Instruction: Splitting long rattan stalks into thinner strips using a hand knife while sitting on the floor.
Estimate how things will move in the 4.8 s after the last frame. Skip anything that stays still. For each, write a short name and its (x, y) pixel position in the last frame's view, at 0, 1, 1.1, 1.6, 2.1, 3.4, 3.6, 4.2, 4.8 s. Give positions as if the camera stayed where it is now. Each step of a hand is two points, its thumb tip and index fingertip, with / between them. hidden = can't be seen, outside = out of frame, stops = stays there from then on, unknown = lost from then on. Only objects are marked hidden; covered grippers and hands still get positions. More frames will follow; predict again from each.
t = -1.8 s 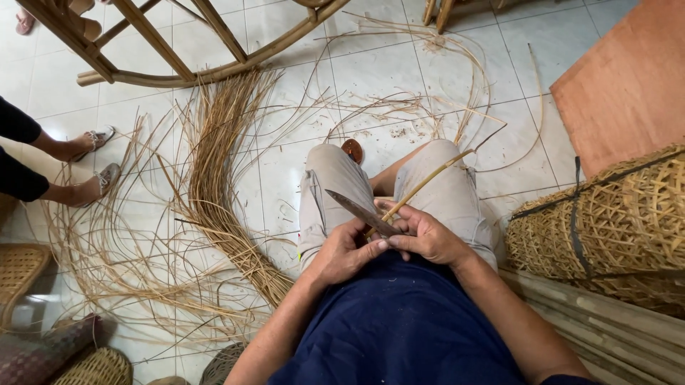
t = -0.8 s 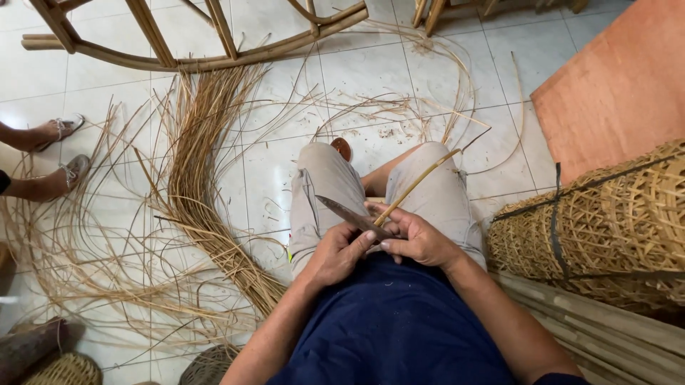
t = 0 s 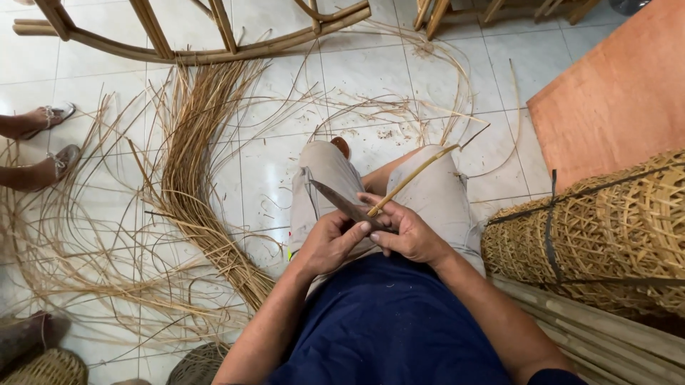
black-handled knife: (360, 216) (359, 208) (364, 207) (379, 209) (372, 221) (365, 221) (364, 218) (370, 222) (367, 229)
long rattan stalk: (402, 185) (392, 178) (395, 172) (419, 183) (413, 188) (402, 187) (402, 186) (410, 187) (415, 188)
left hand: (374, 219)/(380, 221) (365, 207)/(364, 232) (371, 202)/(370, 228) (384, 215)/(391, 211) (382, 226)/(385, 240) (378, 227)/(382, 223) (372, 223)/(376, 226) (370, 231)/(376, 237) (376, 229)/(384, 232)
right hand: (368, 240)/(357, 194) (376, 230)/(395, 181) (380, 236)/(393, 195) (393, 231)/(389, 185) (388, 240)/(377, 198) (378, 240)/(374, 193) (377, 235)/(378, 190) (382, 240)/(374, 198) (380, 244)/(366, 207)

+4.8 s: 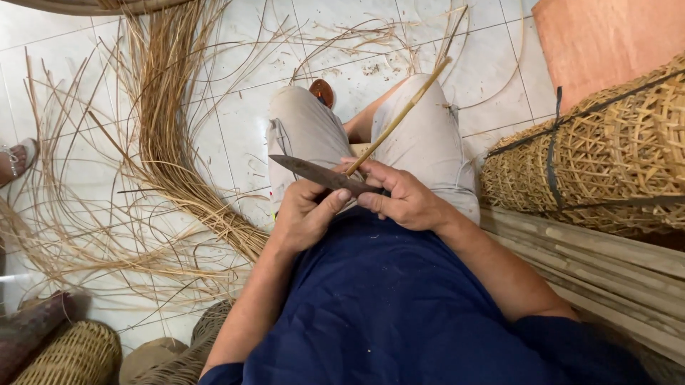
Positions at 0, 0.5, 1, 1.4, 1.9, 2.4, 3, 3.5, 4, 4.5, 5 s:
black-handled knife: (340, 182) (341, 172) (348, 176) (416, 146) (345, 179) (343, 172) (388, 144) (351, 168) (416, 128) (372, 175) (409, 154)
long rattan stalk: (389, 129) (386, 124) (399, 139) (376, 122) (382, 126) (378, 125) (392, 135) (387, 139) (387, 125) (393, 132) (392, 132)
left hand: (348, 182)/(358, 184) (348, 180)/(346, 189) (349, 184)/(352, 178) (331, 177)/(341, 165) (345, 183)/(355, 177) (344, 182)/(346, 189) (344, 180)/(347, 175) (341, 180)/(345, 177) (338, 183)/(342, 185) (337, 183)/(344, 182) (337, 182)/(341, 176)
right hand: (355, 197)/(337, 157) (357, 190)/(353, 156) (373, 193)/(356, 161) (419, 158)/(401, 122) (365, 197)/(354, 142) (360, 192)/(351, 143) (394, 167)/(379, 137) (381, 179)/(370, 150) (411, 144)/(397, 111) (388, 174)/(371, 142) (397, 165)/(388, 138)

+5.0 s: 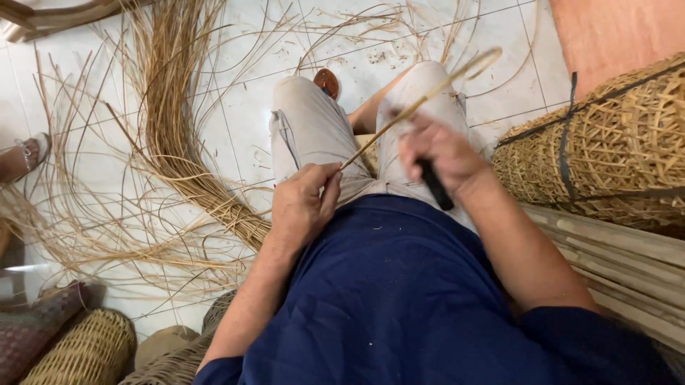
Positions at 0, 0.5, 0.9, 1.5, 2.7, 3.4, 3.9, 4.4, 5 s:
black-handled knife: (412, 144) (348, 164) (361, 162) (409, 114) (385, 148) (386, 170) (376, 159) (359, 161) (424, 132)
long rattan stalk: (394, 122) (390, 119) (396, 114) (389, 115) (409, 142) (414, 140) (406, 147) (394, 123) (398, 120)
left hand: (339, 174)/(342, 168) (347, 168)/(357, 169) (350, 175)/(361, 166) (347, 178)/(358, 167) (229, 168)/(201, 125) (324, 243)/(353, 162) (231, 165)/(233, 122) (353, 177)/(361, 167) (349, 180)/(354, 168)
right hand: (399, 156)/(390, 128) (374, 179)/(351, 139) (384, 179)/(359, 142) (405, 146)/(389, 105) (399, 162)/(377, 142) (391, 173)/(378, 174) (392, 173)/(370, 154) (382, 184)/(357, 144) (416, 145)/(402, 109)

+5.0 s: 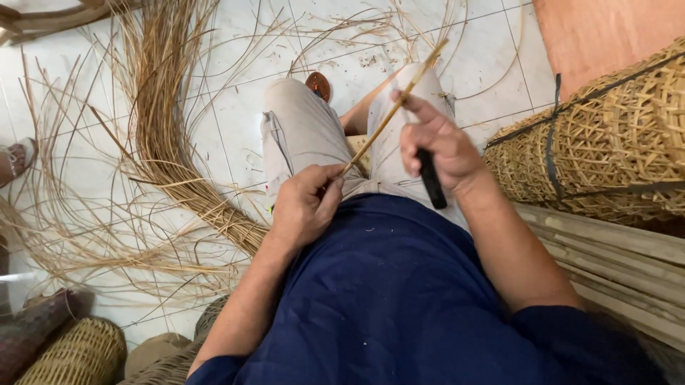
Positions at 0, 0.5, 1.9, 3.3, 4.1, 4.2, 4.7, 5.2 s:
black-handled knife: (413, 130) (376, 165) (343, 178) (336, 176) (335, 168) (335, 159) (334, 174) (331, 170)
long rattan stalk: (387, 119) (390, 125) (376, 124) (377, 121) (371, 128) (376, 119) (373, 126) (366, 126)
left hand: (341, 178)/(345, 167) (343, 187)/(350, 177) (341, 177)/(350, 179) (359, 178)/(363, 179) (354, 173)/(355, 176) (347, 171)/(349, 178) (350, 181)/(353, 178) (345, 178)/(344, 182)
right hand: (406, 143)/(391, 108) (384, 168)/(364, 135) (365, 188)/(341, 141) (357, 195)/(339, 143) (354, 189)/(339, 142) (353, 183)/(340, 138) (353, 192)/(333, 152) (351, 188)/(331, 150)

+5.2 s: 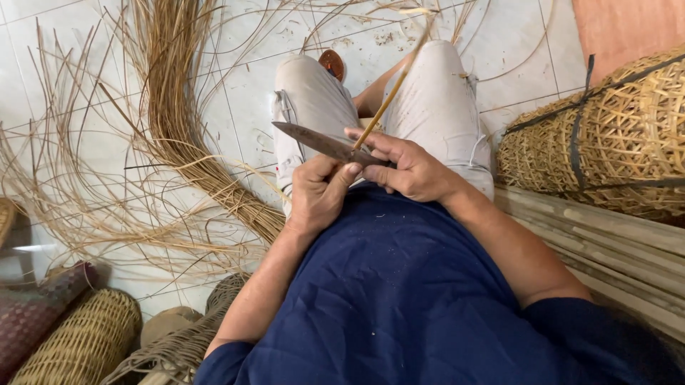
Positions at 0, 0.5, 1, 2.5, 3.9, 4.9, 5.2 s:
black-handled knife: (345, 153) (399, 109) (418, 104) (418, 128) (368, 146) (383, 136) (362, 155)
long rattan stalk: (383, 108) (396, 123) (414, 113) (405, 108) (413, 106) (405, 92) (388, 97)
left hand: (358, 162)/(357, 167) (369, 170)/(377, 162) (358, 134)/(363, 146) (360, 163)/(367, 154) (372, 160)/(380, 149) (365, 162)/(377, 145) (368, 162)/(380, 159)
right hand: (365, 172)/(345, 133) (382, 140)/(381, 115) (390, 127)/(397, 118) (416, 141)/(397, 96) (402, 162)/(377, 115) (397, 166)/(374, 110) (385, 181)/(362, 127)

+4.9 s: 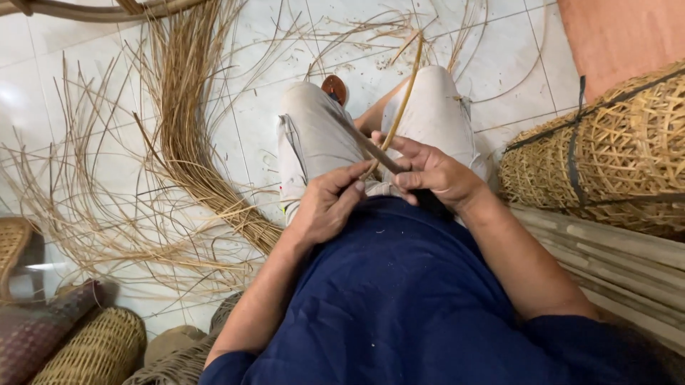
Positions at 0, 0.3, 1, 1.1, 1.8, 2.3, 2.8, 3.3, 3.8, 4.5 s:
black-handled knife: (379, 156) (360, 174) (359, 170) (368, 162) (351, 165) (355, 166) (351, 165) (350, 165) (349, 173) (346, 171)
long rattan stalk: (398, 115) (383, 120) (409, 130) (401, 127) (394, 120) (393, 120) (394, 119) (385, 123) stops
left hand: (363, 181)/(374, 165) (366, 181)/(377, 178) (364, 176)/(368, 195) (368, 171)/(372, 184) (362, 170)/(370, 174) (362, 174)/(365, 190) (373, 174)/(372, 184) (366, 175)/(364, 181) (377, 181)/(379, 182) (359, 174)/(362, 175)
right hand: (394, 184)/(371, 132) (382, 199)/(360, 148) (387, 192)/(360, 148) (392, 185)/(367, 140) (380, 184)/(358, 140) (378, 190)/(356, 138) (373, 191)/(354, 138) (368, 189)/(351, 139) (367, 194)/(350, 151) (365, 194)/(347, 142)

